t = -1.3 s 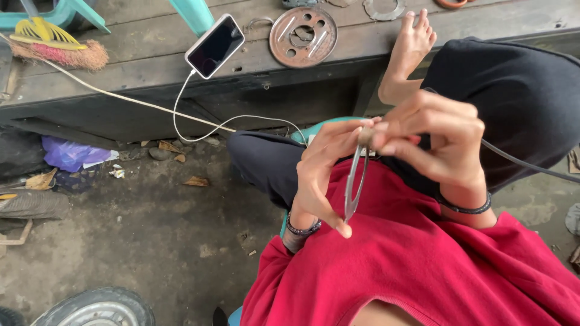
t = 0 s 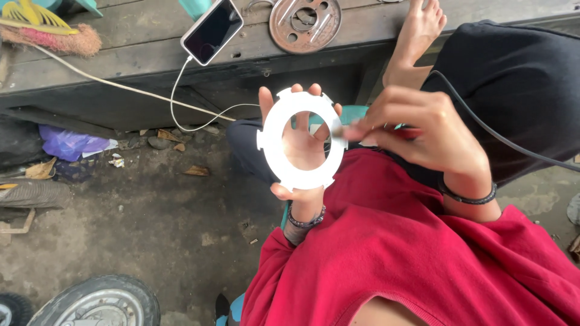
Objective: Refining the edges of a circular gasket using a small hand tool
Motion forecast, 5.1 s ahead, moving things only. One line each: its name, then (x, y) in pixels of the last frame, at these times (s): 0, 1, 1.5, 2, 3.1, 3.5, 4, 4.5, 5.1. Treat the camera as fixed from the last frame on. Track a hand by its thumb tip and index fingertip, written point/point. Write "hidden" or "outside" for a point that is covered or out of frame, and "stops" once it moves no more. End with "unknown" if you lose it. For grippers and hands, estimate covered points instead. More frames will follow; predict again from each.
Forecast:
notched metal ring gasket: (302, 140) (336, 146) (338, 146) (329, 147) (325, 156) (346, 162) (360, 178) (302, 135) (327, 126)
small wire brush hand tool: (364, 133) (389, 128) (346, 118) (339, 122) hidden hidden hidden (390, 110) (378, 101)
left hand: (276, 192)/(264, 94) (311, 140)/(315, 152) (316, 158)/(315, 146) (313, 163)/(311, 150) (303, 171)/(314, 186) (321, 173)/(318, 171) (361, 184)/(363, 177) (255, 145)/(274, 105) (271, 151)/(302, 87)
right hand: (360, 136)/(354, 133) (359, 155)/(364, 128) (361, 144)/(325, 90) (341, 146)/(326, 110) (348, 166)/(344, 157) (352, 185)/(362, 170) (361, 220)/(363, 182) (375, 157)/(367, 75) (370, 99)/(376, 93)

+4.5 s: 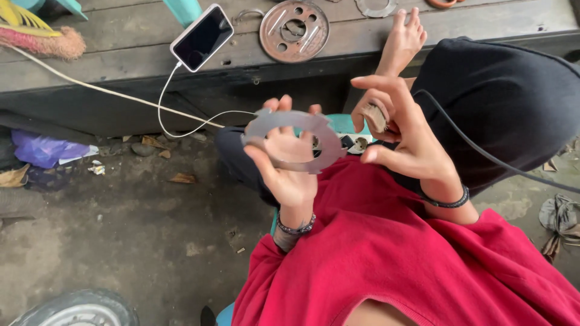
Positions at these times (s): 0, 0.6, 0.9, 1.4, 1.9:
notched metal ring gasket: (293, 140) (318, 131) (333, 129) (337, 131) (336, 107)
small wire brush hand tool: (377, 116) (366, 108) (358, 117) (371, 115) (351, 141)
left hand: (247, 149)/(266, 111) (263, 155)/(293, 93) (332, 176)/(326, 95) (373, 168)/(341, 93) (346, 133)/(342, 102)
right hand: (364, 160)/(355, 83) (358, 106)/(364, 100) (351, 118)/(361, 111) (354, 116)/(364, 109) (320, 136)/(323, 127)

